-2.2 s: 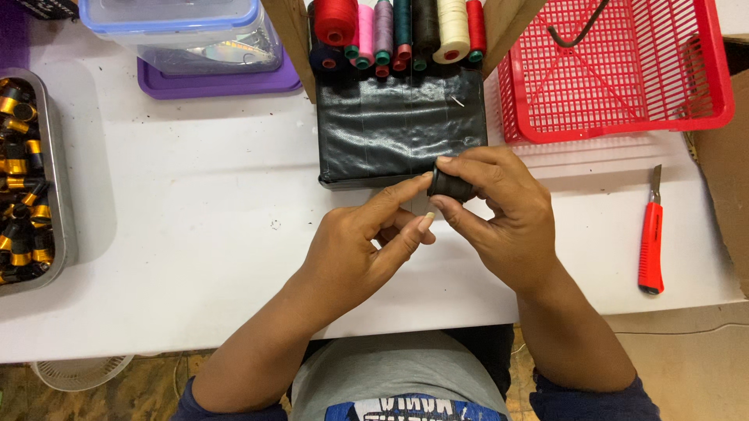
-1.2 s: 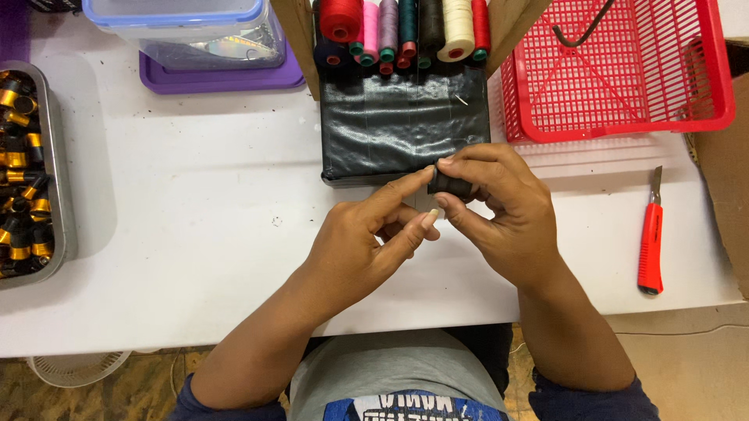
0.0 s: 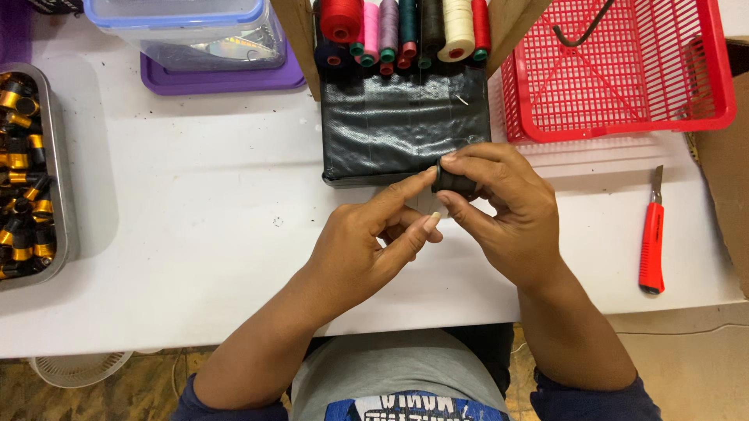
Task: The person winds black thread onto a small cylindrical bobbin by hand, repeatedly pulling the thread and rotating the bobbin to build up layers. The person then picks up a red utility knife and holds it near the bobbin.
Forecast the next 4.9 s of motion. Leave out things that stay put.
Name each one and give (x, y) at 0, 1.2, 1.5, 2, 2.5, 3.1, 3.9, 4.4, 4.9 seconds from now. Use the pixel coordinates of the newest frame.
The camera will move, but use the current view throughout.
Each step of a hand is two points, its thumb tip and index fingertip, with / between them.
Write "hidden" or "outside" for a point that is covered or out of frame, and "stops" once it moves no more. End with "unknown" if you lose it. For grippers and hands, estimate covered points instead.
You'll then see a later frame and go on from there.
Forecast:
right hand: (438, 194)/(446, 161) (440, 199)/(445, 163) (445, 202)/(445, 157) (449, 203)/(451, 161) (442, 201)/(453, 162) (461, 195)/(452, 159) (458, 195)/(452, 154) (444, 206)/(451, 164) (457, 196)/(445, 158)

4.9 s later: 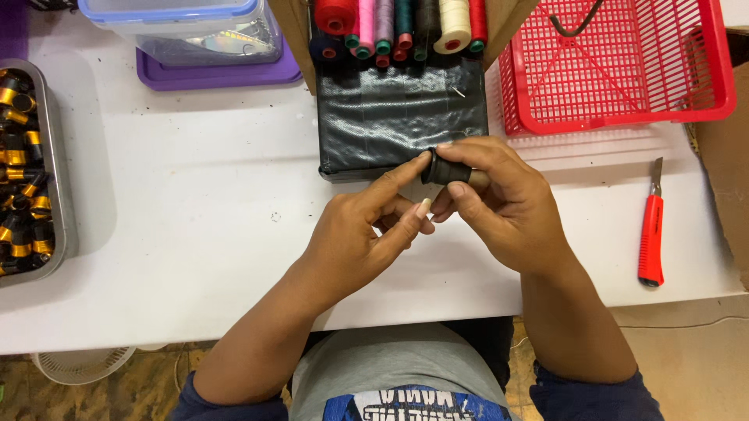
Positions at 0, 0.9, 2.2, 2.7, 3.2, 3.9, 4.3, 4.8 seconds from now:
left hand: (425, 214)/(427, 153) (434, 226)/(439, 167) (426, 213)/(431, 159) stops
right hand: (453, 188)/(441, 150) (456, 177)/(456, 155) (465, 167)/(454, 137) (444, 182)/(450, 146) (459, 174)/(448, 145) (467, 171)/(453, 140) (438, 183)/(447, 144) (464, 172)/(455, 143)

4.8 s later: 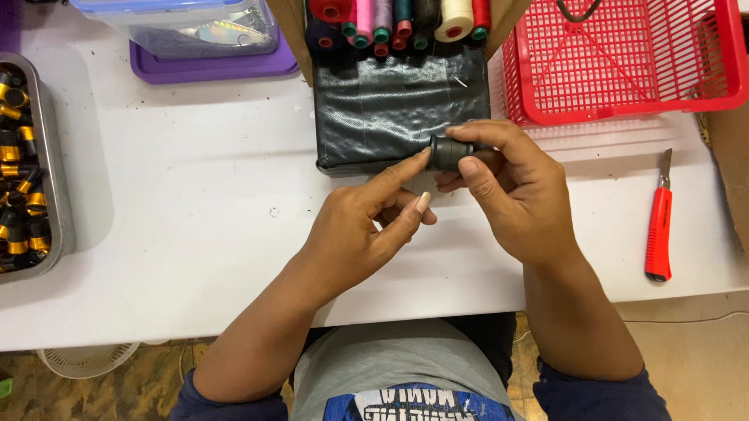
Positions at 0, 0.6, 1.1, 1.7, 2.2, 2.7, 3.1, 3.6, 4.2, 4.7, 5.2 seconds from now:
black thread bobbin: (451, 154) (450, 157) (452, 154) (449, 151) (451, 151) (449, 147) (450, 144) (454, 146) (453, 143) (461, 131) (469, 134)
left hand: (426, 206)/(429, 151) (428, 209)/(431, 151) (426, 209)/(430, 150) (422, 207)/(426, 149) (424, 208)/(431, 149) (424, 206)/(429, 144) (426, 204)/(433, 143) (424, 203)/(437, 151) (422, 200)/(434, 152) (421, 194)/(432, 190) (422, 194)/(429, 197)
right hand: (466, 165)/(456, 135) (452, 173)/(453, 137) (451, 174)/(453, 133) (469, 161)/(456, 133) (444, 173)/(454, 133) (445, 166)/(453, 130) (454, 162)/(457, 126) (463, 157)/(461, 124) (467, 155)/(458, 121) (468, 150)/(471, 112) (478, 155)/(488, 116)

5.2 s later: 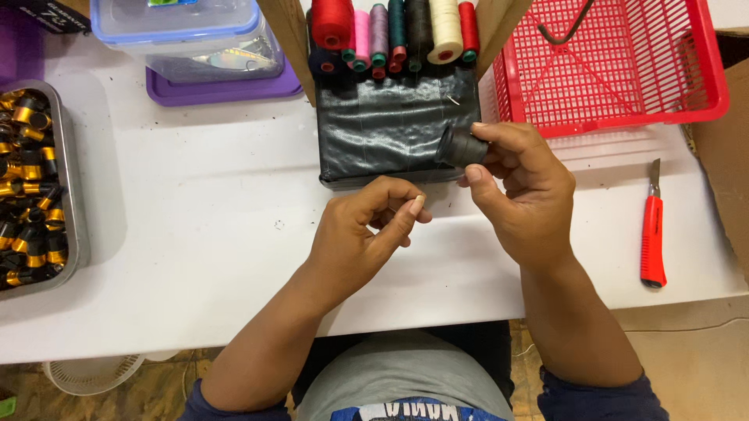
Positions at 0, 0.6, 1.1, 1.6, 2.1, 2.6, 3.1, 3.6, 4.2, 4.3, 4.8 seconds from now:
black thread bobbin: (462, 147) (455, 191) (428, 183) (453, 154) (462, 149) (449, 202) (433, 171) (453, 153) (476, 150) (476, 156) (430, 256)
left hand: (419, 203)/(425, 206) (407, 190)/(418, 176) (359, 178)/(367, 169) (387, 194)/(394, 194) (401, 195)/(406, 175) (388, 184)/(389, 158) (372, 183)/(374, 175) (384, 191)/(388, 186) (395, 195)/(397, 161) (393, 196)/(396, 159) (363, 177)/(363, 141)
right hand: (470, 166)/(479, 130) (480, 196)/(465, 160) (431, 193)/(431, 163) (451, 175)/(470, 145) (470, 171)/(486, 136) (470, 209)/(458, 177) (437, 191)/(443, 159) (454, 170)/(471, 145) (486, 175)/(503, 140) (487, 179)/(500, 144) (450, 266)/(432, 238)

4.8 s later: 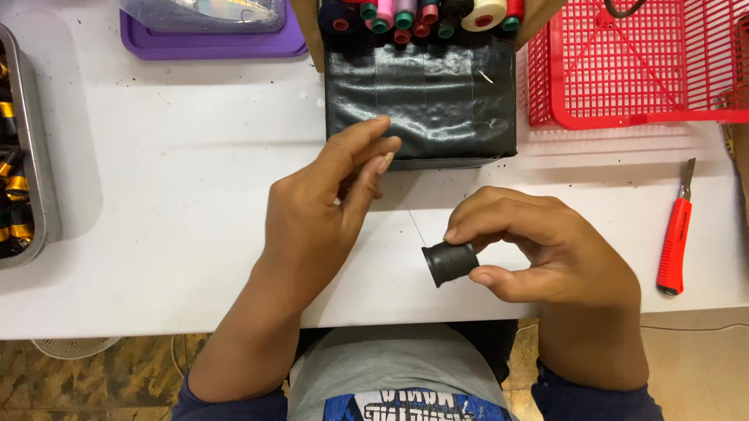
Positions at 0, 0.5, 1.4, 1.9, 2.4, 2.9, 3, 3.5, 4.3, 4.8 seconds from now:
black thread bobbin: (451, 262) (471, 155) (511, 136) (476, 219) (434, 229) (475, 156) (479, 153) (507, 138) (523, 150) (511, 209)
left hand: (380, 166)/(383, 124) (391, 186)/(397, 184) (415, 184)/(416, 167) (407, 186)/(418, 144) (362, 156)/(354, 120) (380, 173)/(380, 164) (380, 170)/(381, 163) (390, 171)/(397, 163) (418, 181)/(423, 161) (413, 181)/(424, 148)
right hand: (472, 275)/(455, 241) (469, 176)/(491, 148) (505, 166)/(543, 132) (498, 243)/(499, 196) (446, 247)/(441, 220) (474, 177)/(498, 151) (476, 173)/(504, 147) (501, 157)/(536, 137) (528, 186)/(563, 147) (540, 240)/(543, 188)

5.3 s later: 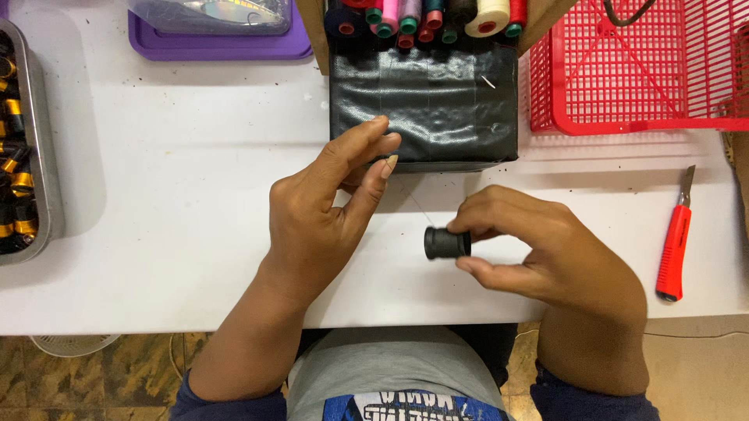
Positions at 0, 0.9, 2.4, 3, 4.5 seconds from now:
black thread bobbin: (447, 243) (519, 142) (471, 284) (492, 152) (472, 270)
left hand: (389, 165)/(379, 122) (408, 186)/(413, 189) (387, 168)/(390, 136) (403, 190)/(407, 182) (394, 177)/(395, 132)
right hand: (459, 265)/(451, 230) (510, 166)/(553, 138) (498, 306)/(478, 261) (488, 169)/(512, 148) (496, 278)/(481, 246)

